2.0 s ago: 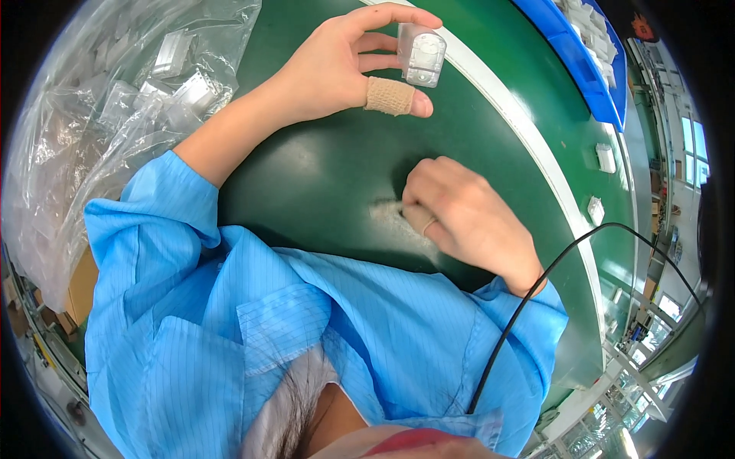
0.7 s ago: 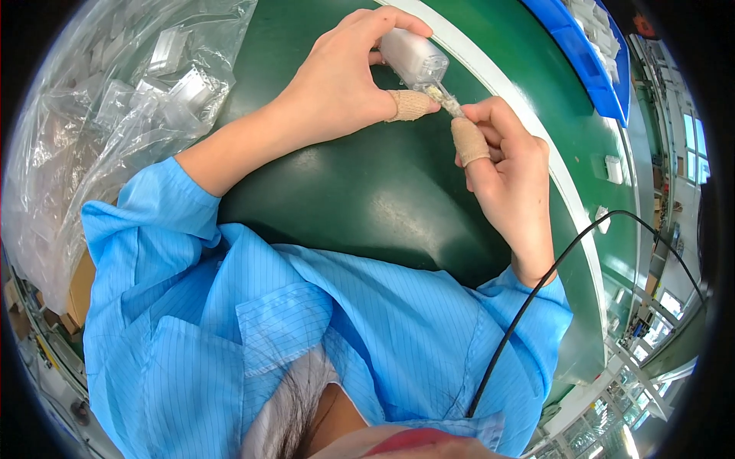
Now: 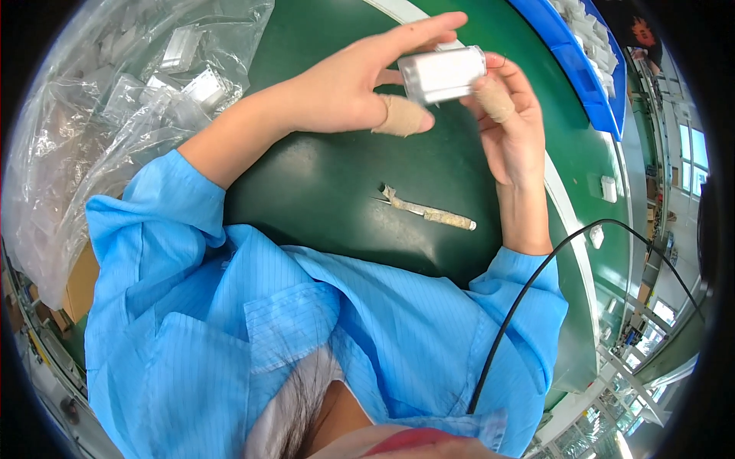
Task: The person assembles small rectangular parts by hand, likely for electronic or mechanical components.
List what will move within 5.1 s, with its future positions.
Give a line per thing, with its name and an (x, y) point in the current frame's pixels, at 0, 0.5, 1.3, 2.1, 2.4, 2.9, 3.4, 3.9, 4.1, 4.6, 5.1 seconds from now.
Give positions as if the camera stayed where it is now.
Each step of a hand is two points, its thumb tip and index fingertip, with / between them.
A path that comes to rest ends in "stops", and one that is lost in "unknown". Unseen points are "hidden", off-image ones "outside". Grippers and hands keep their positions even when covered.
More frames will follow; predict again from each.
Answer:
white module in clear casing: (443, 73) (431, 91) (457, 78) (458, 114) (461, 122) (466, 137) (460, 121) (447, 97) (442, 110) (458, 86) (563, 96)
left hand: (429, 133)/(472, 38) (434, 104)/(445, 76) (449, 110)/(465, 66) (434, 152)/(465, 67) (436, 162)/(463, 83) (438, 176)/(470, 97) (440, 151)/(457, 80) (441, 149)/(445, 70) (438, 157)/(439, 78) (450, 144)/(456, 47) outside
right hand: (477, 85)/(476, 53) (464, 106)/(468, 73) (545, 72)/(482, 55) (423, 146)/(469, 63) (424, 150)/(466, 74) (427, 182)/(474, 91) (424, 146)/(465, 74) (444, 132)/(455, 57) (442, 142)/(452, 71) (463, 113)/(467, 53) (447, 117)/(441, 91)

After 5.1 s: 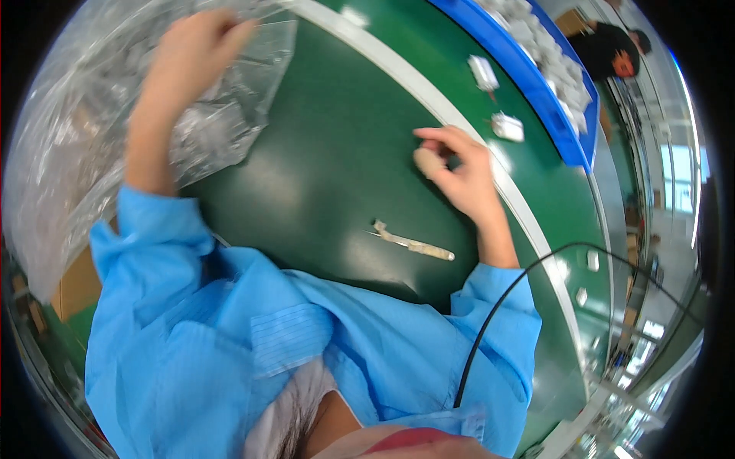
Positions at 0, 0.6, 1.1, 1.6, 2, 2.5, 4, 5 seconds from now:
tape-wrapped metal tweezers: (412, 244) (412, 244) (412, 244) (412, 244) (412, 244) (412, 244) (425, 181) (417, 133)
clear plastic casing: hidden (410, 83) (405, 89) (404, 99) (397, 113) (399, 110) (410, 113) (394, 107)
white module with red wire: hidden hidden (508, 16) (456, 103) (451, 117) (447, 108) (408, 110) (394, 105)
left hand: (251, 29)/(232, 33) (412, 77)/(423, 76) (404, 88)/(415, 83) (410, 108)/(427, 88) (403, 123)/(421, 101) (408, 121)/(422, 104) (411, 153)/(429, 96) (394, 143)/(411, 92)
right hand: (423, 158)/(419, 136) (534, 43)/(531, 40) (504, 21)/(514, 5) (456, 108)/(457, 82) (441, 130)/(434, 106) (431, 109)/(439, 94) (423, 195)/(423, 182) (427, 140)/(426, 127)

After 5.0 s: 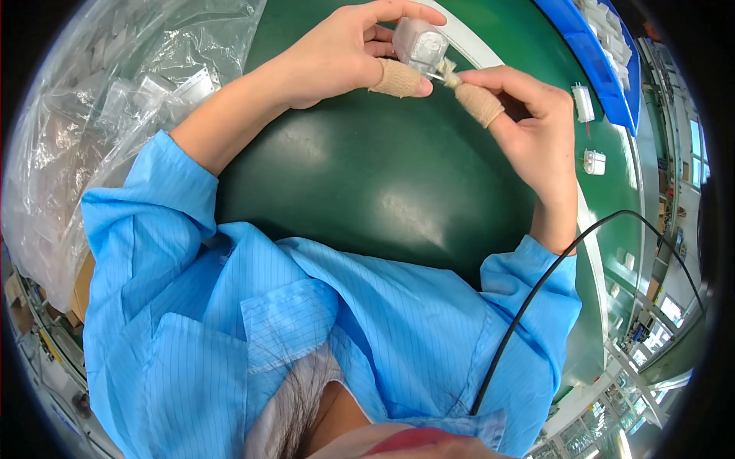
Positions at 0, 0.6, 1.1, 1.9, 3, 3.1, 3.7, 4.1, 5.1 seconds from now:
tape-wrapped metal tweezers: (452, 80) (447, 85) (442, 97) (396, 174) stops
clear plastic casing: (420, 46) (413, 48) (413, 57) (426, 60) (400, 72) (404, 80) (393, 43) (408, 62) (377, 87)
white module with red wire: (419, 44) (411, 45) (412, 54) (428, 57) (404, 67) (408, 75) (395, 43) (408, 59) (379, 87)
left hand: (424, 95)/(442, 27) (426, 94)/(439, 20) (413, 104)/(436, 32) (394, 111)/(462, 14) (392, 87)/(411, 56) (392, 90)/(410, 59) (379, 75)/(388, 13) (389, 122)/(402, 21) (359, 135)/(370, 51)
right hand: (469, 92)/(466, 74) (468, 108)/(466, 91) (467, 119)/(465, 108) (440, 83)/(419, 62) (423, 81)/(426, 54) (421, 88)/(424, 60) (473, 24)/(386, 24) (389, 62)/(404, 19) (340, 123)/(368, 38)

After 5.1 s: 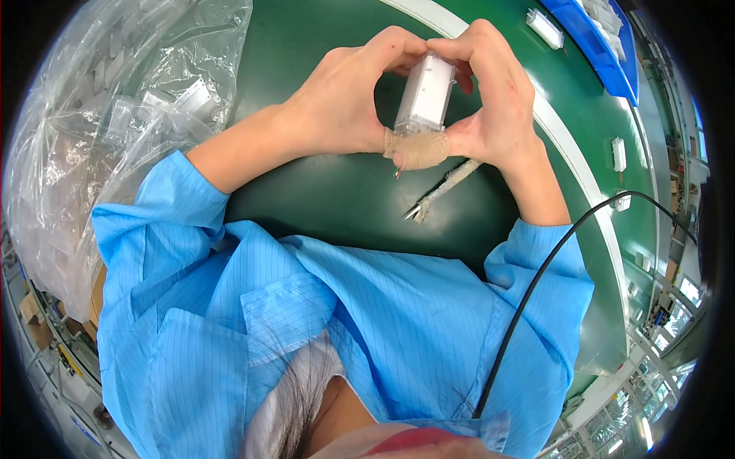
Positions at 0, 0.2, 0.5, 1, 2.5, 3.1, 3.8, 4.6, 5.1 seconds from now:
clear plastic casing: (425, 94) (422, 79) (420, 78) (406, 72) (576, 58) stops
white module with red wire: (427, 94) (424, 79) (421, 77) (406, 70) (576, 58) stops
clear plastic casing: hidden hidden hidden hidden hidden hidden outside outside (380, 18)
left hand: (416, 148)/(429, 56) (420, 129)/(425, 43) (418, 115)/(417, 42) (407, 119)/(403, 47) (187, 12)/outside (216, 28)/(206, 1) outside outside (385, 25)/(401, 5)
right hand: (398, 135)/(431, 42) (398, 120)/(421, 32) (396, 104)/(422, 34) (414, 108)/(412, 37) (440, 70)/(436, 53) (437, 55)/(434, 46) outside (430, 2)/outside (435, 9)/(440, 5)

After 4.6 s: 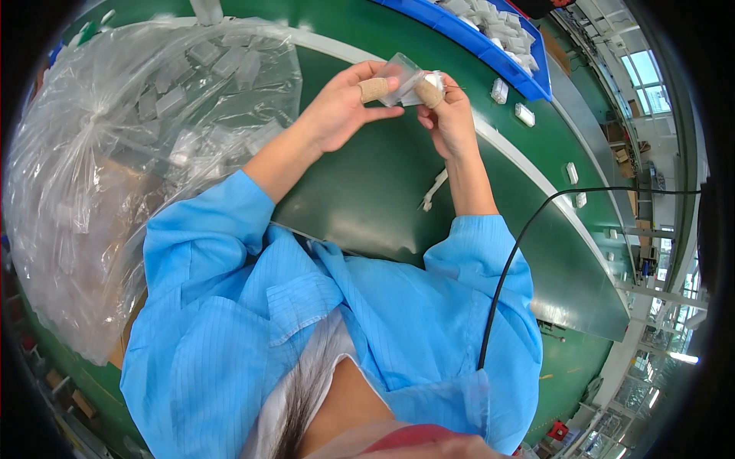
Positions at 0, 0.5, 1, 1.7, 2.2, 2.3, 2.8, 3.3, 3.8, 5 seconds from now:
tape-wrapped metal tweezers: (436, 187) (436, 187) (436, 187) (436, 187) (436, 187) (436, 187) (411, 147) (397, 85) (390, 96) (392, 101)
clear plastic casing: (397, 79) (383, 91) (379, 88) (390, 88) (393, 96) (384, 84) (381, 93) (373, 86) stops
white module with red wire: (427, 87) (452, 63) (429, 52) (411, 53) (401, 63) (390, 57) (385, 75) (373, 59) (377, 62) (378, 64)
left hand: (387, 75)/(399, 73) (388, 96)/(393, 80) (386, 93)/(386, 79) (397, 110)/(400, 73) (400, 119)/(402, 70) (394, 107)/(395, 67) (390, 115)/(386, 80) (383, 104)/(383, 78) (382, 106)/(380, 68) (384, 107)/(383, 70)
right hand: (420, 83)/(420, 75) (416, 83)/(416, 79) (410, 75)/(411, 71) (416, 67)/(388, 74) (405, 92)/(383, 99) (407, 135)/(397, 125) (417, 151)/(417, 144) (406, 89)/(401, 79) (405, 100)/(401, 90) (409, 112)/(410, 107)

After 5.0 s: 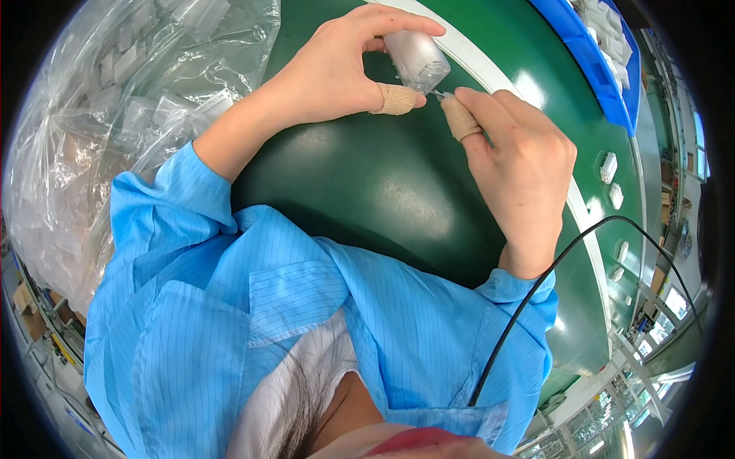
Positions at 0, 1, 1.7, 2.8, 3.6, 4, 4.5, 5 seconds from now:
tape-wrapped metal tweezers: (443, 98) (439, 83) (403, 112) (384, 172) stops
clear plastic casing: (417, 59) (413, 41) outside (404, 51) (410, 58) (409, 67) (408, 85) (408, 90)
white module with red wire: (416, 55) (411, 39) outside (408, 44) (413, 58) (410, 66) (409, 84) (409, 89)
left hand: (427, 105)/(443, 34) (417, 91)/(438, 19) (383, 19)/outside (412, 65)/(430, 34) (409, 87)/(413, 34) (405, 112)/(420, 23) (400, 123)/(417, 44) (401, 138)/(414, 43)
right hand: (468, 121)/(473, 116) (462, 98)/(461, 80) (418, 119)/(422, 111) (445, 60)/(446, 32) (466, 24)/(400, 22) (385, 101)/(418, 18) (377, 119)/(413, 35) (379, 132)/(410, 38)

